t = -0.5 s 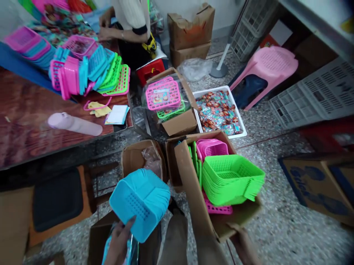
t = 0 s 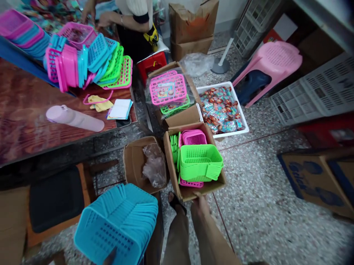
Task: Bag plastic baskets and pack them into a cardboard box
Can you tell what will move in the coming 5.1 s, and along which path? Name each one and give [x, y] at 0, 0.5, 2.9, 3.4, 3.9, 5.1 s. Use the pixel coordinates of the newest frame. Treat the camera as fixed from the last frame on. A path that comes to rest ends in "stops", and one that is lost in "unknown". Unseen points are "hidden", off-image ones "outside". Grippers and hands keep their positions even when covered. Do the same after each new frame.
stack of blue plastic baskets: [151, 205] [156, 213] [203, 145] [203, 143] hidden [205, 137]
cardboard box of green and pink baskets: [210, 174] [195, 166] stops

